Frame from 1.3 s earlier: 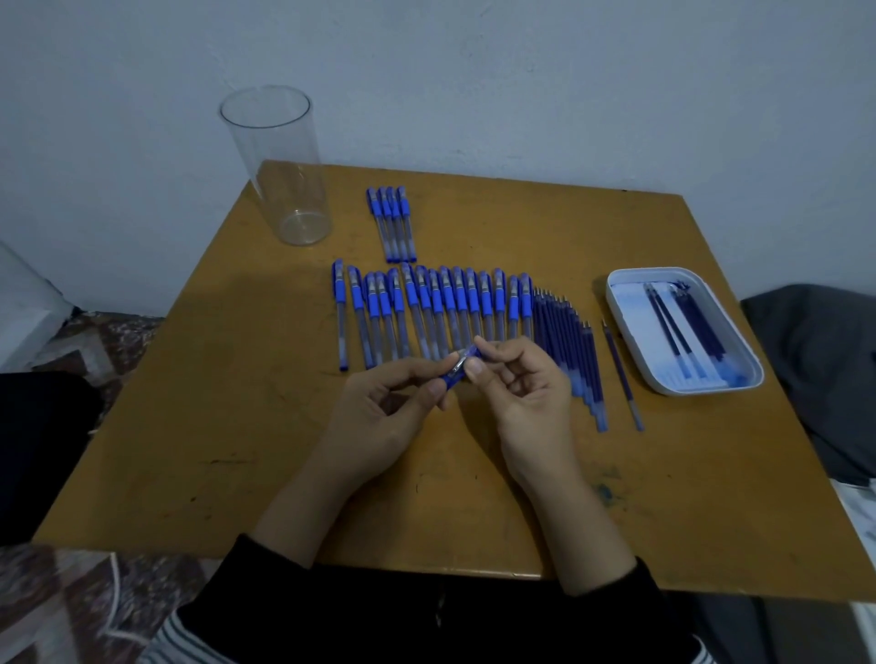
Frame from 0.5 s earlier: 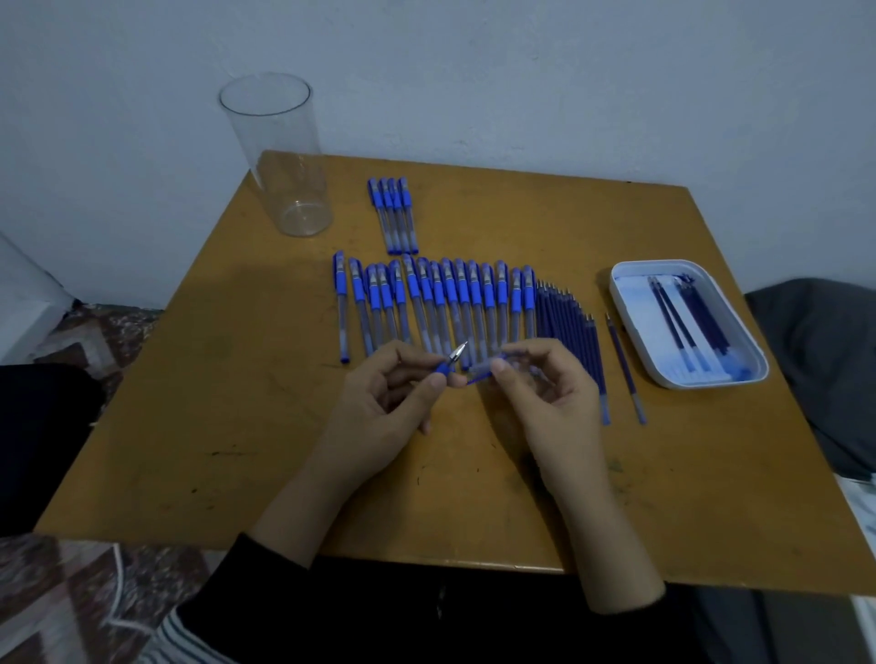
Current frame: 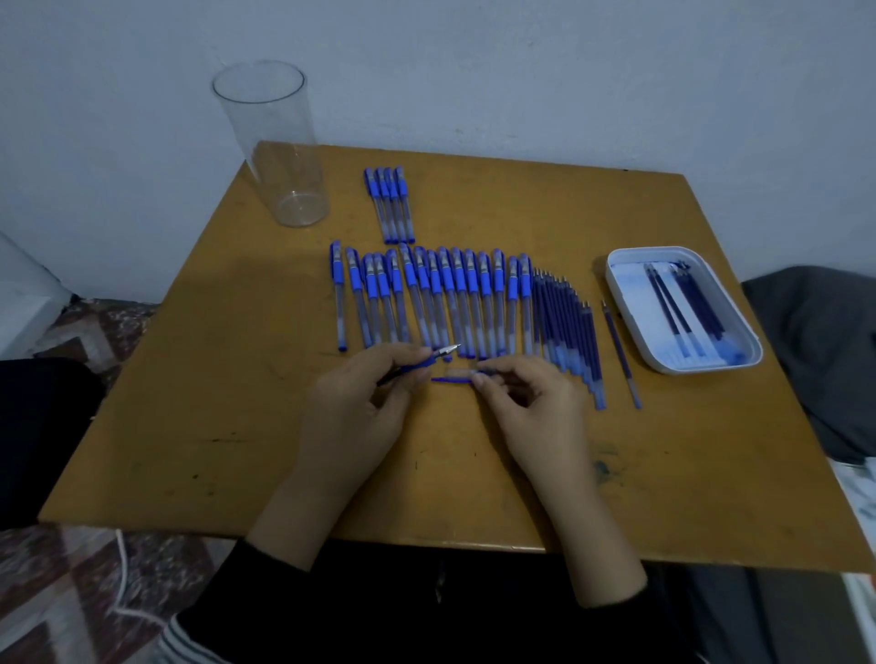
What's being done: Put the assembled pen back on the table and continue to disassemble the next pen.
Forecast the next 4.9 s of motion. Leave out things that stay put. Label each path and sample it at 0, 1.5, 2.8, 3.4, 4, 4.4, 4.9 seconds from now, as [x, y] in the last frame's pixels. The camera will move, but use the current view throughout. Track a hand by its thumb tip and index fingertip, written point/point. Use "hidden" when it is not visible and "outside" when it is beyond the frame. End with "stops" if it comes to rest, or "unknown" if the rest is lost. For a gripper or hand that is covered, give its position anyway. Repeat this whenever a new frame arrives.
clear pen with blue grip: [408, 367] [416, 390] [403, 383] [403, 384] [409, 388] [410, 385] [445, 377]
small metal pen tip: [446, 350] [461, 380] [461, 399] stops
blue ink refill: hidden hidden [443, 369] [445, 371] [478, 371] [496, 359] [588, 355]
left hand: [421, 371]/[428, 348] [430, 394]/[432, 370] [416, 383]/[418, 365] [417, 385]/[420, 365] [423, 388]/[426, 371] [421, 386]/[423, 371] [457, 379]/[459, 358]
right hand: [475, 377]/[476, 365] [461, 384]/[457, 371] [460, 405]/[448, 389] [459, 403]/[455, 386] [523, 359]/[516, 358] [522, 357]/[520, 337] [621, 342]/[625, 319]

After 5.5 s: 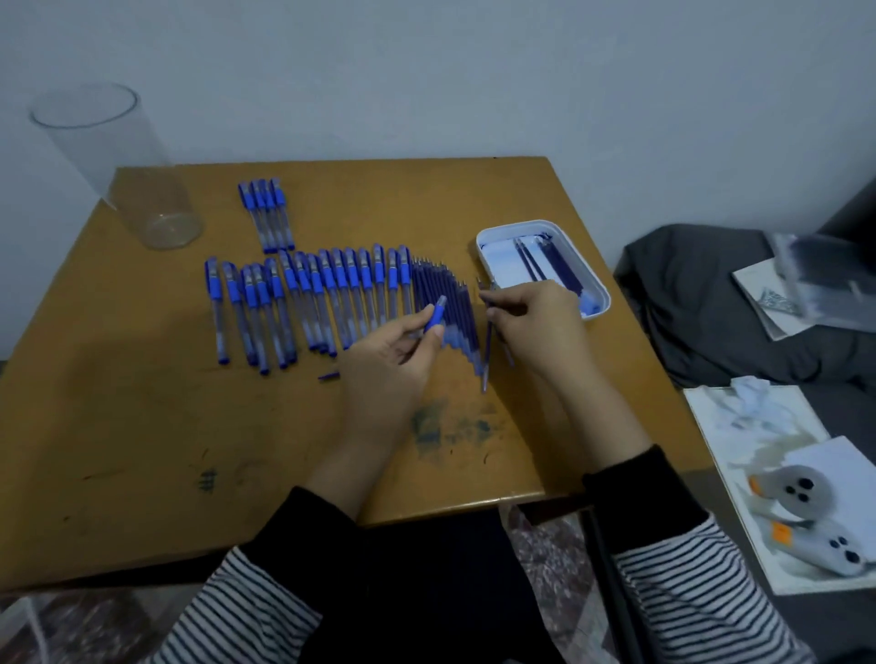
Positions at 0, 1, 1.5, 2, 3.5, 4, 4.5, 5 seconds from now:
clear pen with blue grip: [426, 329] [447, 317] [446, 318] [456, 324] [448, 321] [369, 348] [278, 385] [278, 396]
small metal pen tip: [347, 389] [347, 389] [347, 389] [347, 389] [347, 389] [347, 388] [347, 387] [348, 353]
blue ink refill: [527, 264] [534, 272] [524, 270] [510, 248] [468, 296] [386, 328] [297, 367] [299, 378]
left hand: [435, 331]/[424, 304] [457, 319]/[445, 290] [456, 320]/[443, 291] [466, 328]/[459, 292] [463, 323]/[458, 289] [384, 348]/[373, 314] [290, 387]/[281, 360] [286, 398]/[286, 369]
right hand: [496, 303]/[484, 287] [544, 283]/[539, 275] [535, 278]/[521, 266] [503, 260]/[504, 248] [497, 285]/[478, 273] [454, 326]/[446, 310] [338, 394]/[333, 369] [347, 362]/[342, 341]

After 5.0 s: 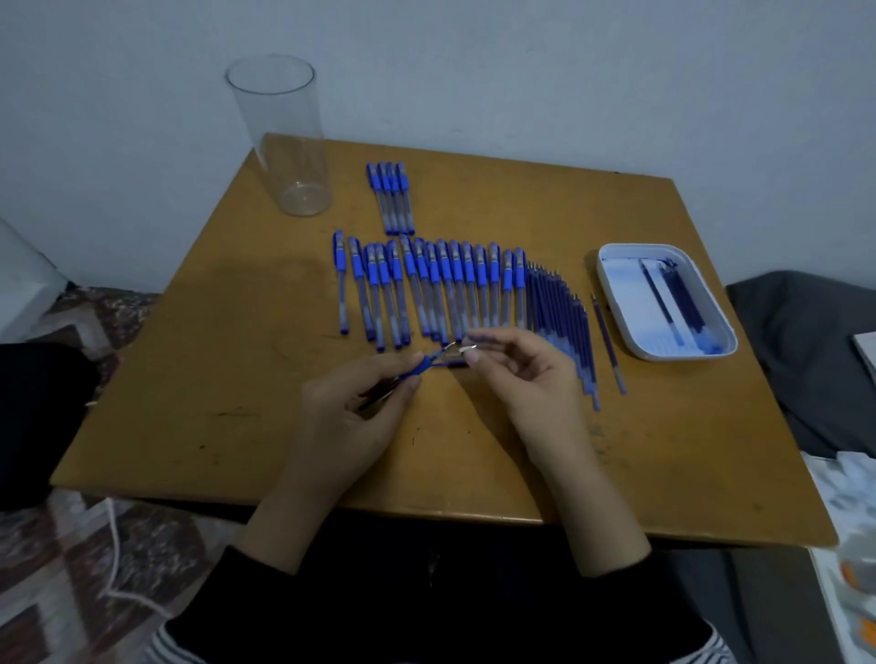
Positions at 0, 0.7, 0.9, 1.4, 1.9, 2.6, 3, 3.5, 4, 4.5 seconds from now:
clear pen with blue grip: [404, 376] [404, 383] [404, 382] [406, 385] [409, 389] [387, 371] [390, 371] stops
clear pen cap with blue clip: [453, 363] hidden hidden hidden hidden [456, 359] [455, 360] [461, 355] [451, 349] [455, 341]
small metal pen tip: [468, 348] [445, 359] [451, 355] [451, 362] [455, 365] [424, 342] [429, 345] [431, 349] stops
left hand: [411, 380]/[414, 352] [418, 386]/[417, 358] [417, 386]/[416, 359] [423, 391]/[422, 363] [426, 395]/[425, 367] [398, 373]/[397, 350] [401, 375]/[402, 352] stops
right hand: [471, 357]/[469, 335] [442, 353]/[437, 355] [448, 360]/[436, 352] [446, 369]/[438, 343] [448, 370]/[439, 362] [472, 367]/[470, 344] [470, 365]/[468, 343] [475, 360]/[468, 344] [477, 348]/[466, 327] [477, 337]/[470, 316]

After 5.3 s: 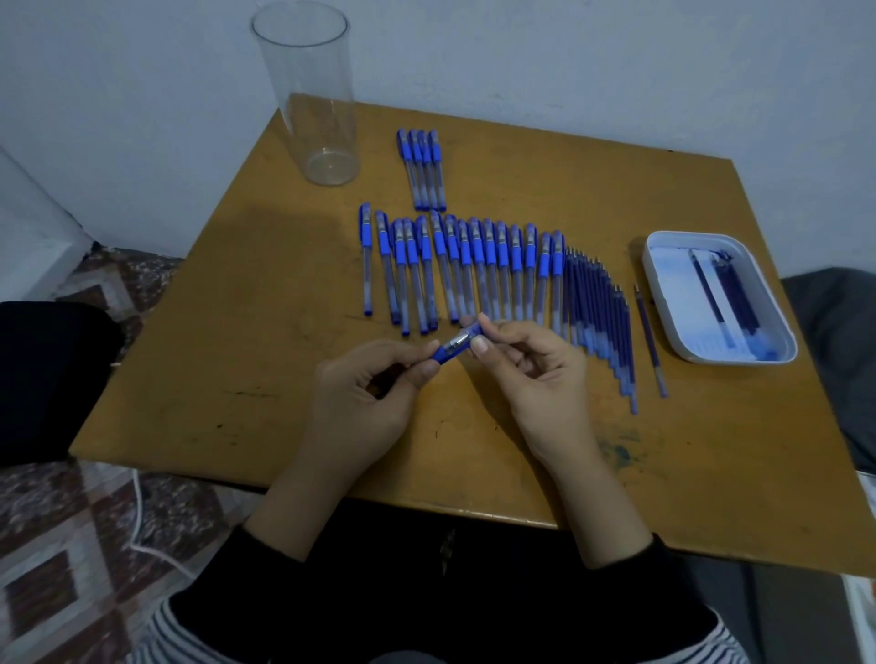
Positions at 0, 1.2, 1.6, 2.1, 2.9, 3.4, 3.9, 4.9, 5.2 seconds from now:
clear pen with blue grip: [427, 361] [344, 233] [354, 249] [347, 248] [358, 248] stops
clear pen cap with blue clip: [460, 340] [352, 192] [358, 207] stops
clear pen with blue grip: [438, 170] [438, 170] [438, 170] [441, 174] [445, 182] [451, 181] [459, 210] [466, 350] [464, 357]
clear pen cap with blue clip: [434, 141] [434, 141] [434, 141] [434, 141] [432, 138] [435, 137] [434, 140] [508, 320] [509, 330]
small metal pen tip: hidden hidden hidden hidden hidden hidden [438, 152] [494, 326] [497, 334]
left hand: [428, 363]/[430, 347] [320, 228]/[306, 198] [323, 230]/[306, 195] [340, 231]/[322, 195] [358, 231]/[345, 193] [357, 231]/[346, 196] [399, 211]/[399, 171] [472, 350]/[485, 323] [476, 353]/[491, 327]
right hand: [476, 347]/[478, 321] [354, 188]/[354, 185] [357, 208]/[355, 201] [358, 207]/[352, 196] [437, 170]/[438, 161] [442, 180]/[442, 170] [468, 223]/[463, 204] [507, 332]/[516, 302] [509, 340]/[515, 328]

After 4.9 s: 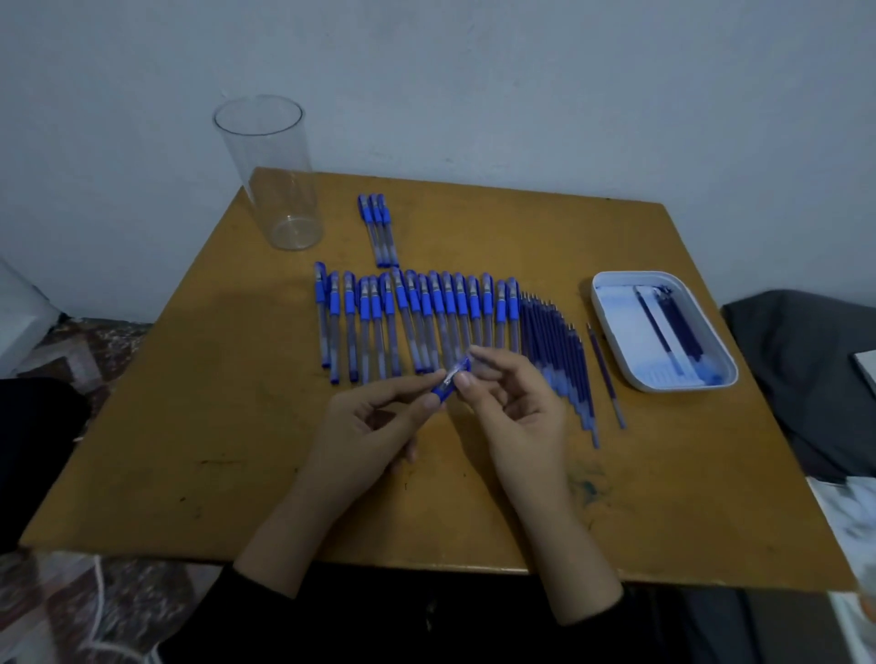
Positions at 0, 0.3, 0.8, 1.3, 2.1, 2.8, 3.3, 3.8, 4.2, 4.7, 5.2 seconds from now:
clear pen with blue grip: [434, 397] [433, 406] [424, 408] [405, 401] [393, 410] [402, 422] [402, 421] [405, 423] [401, 421] [401, 420] [396, 415]
clear pen cap with blue clip: [457, 371] [459, 380] [482, 362] [464, 421] stops
small metal pen tip: [452, 375] [455, 382] [452, 383] [452, 386] [437, 396] [445, 411] [448, 409] [449, 413] [448, 410] [452, 407] [488, 401]
left hand: [431, 400]/[443, 372] [435, 402]/[448, 376] [436, 404]/[449, 369] [433, 405]/[434, 372] [412, 412]/[413, 384] [423, 421]/[422, 393] [425, 420]/[421, 394] [422, 422]/[420, 396] [422, 421]/[422, 395] [420, 420]/[420, 392] [411, 413]/[413, 388]
right hand: [464, 380]/[470, 351] [468, 386]/[472, 375] [497, 363]/[498, 355] [453, 401]/[450, 383] [460, 400]/[459, 370] [448, 411]/[444, 400] [437, 418]/[445, 394] [446, 419]/[444, 405] [443, 422]/[446, 392] [455, 413]/[448, 395] [491, 405]/[486, 390]

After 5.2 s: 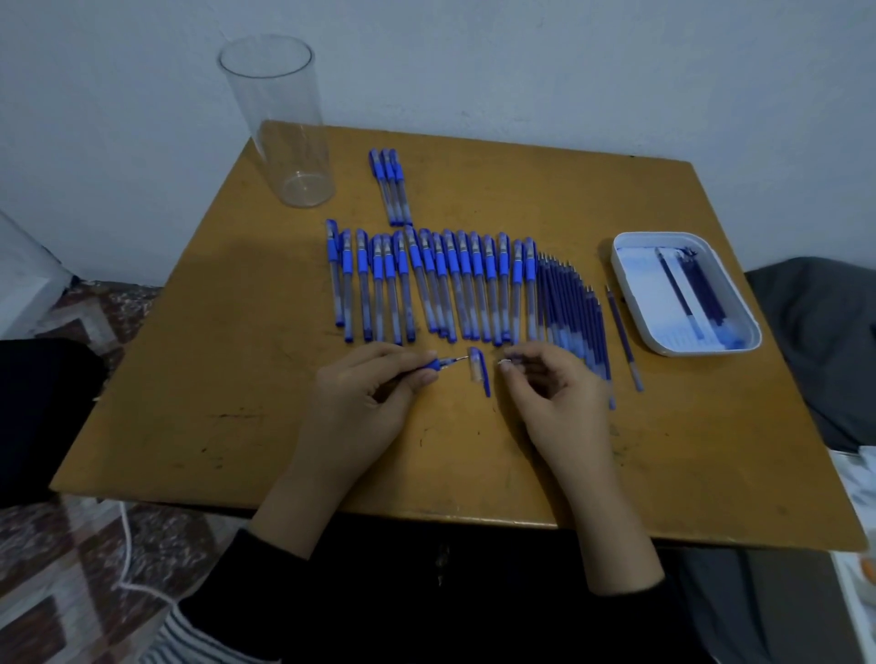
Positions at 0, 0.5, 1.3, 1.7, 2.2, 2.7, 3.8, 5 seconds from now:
clear pen with blue grip: [412, 371] [413, 375] [413, 375] [416, 375] [429, 361] [483, 321] [520, 335] [605, 335]
blue ink refill: [452, 360] [454, 364] [457, 366] [471, 364] [522, 331] [636, 348] [627, 352] hidden
left hand: [427, 371]/[428, 346] [428, 375]/[431, 348] [433, 377]/[434, 350] [432, 377]/[435, 352] [443, 364]/[444, 336] [496, 318]/[504, 292] [534, 332]/[536, 306] [623, 339]/[617, 303]
right hand: [506, 365]/[502, 350] [499, 369]/[496, 341] [504, 358]/[502, 336] [499, 361]/[492, 352] [562, 329]/[563, 310] [640, 315]/[634, 286] [635, 327]/[624, 315] [688, 296]/[677, 280]

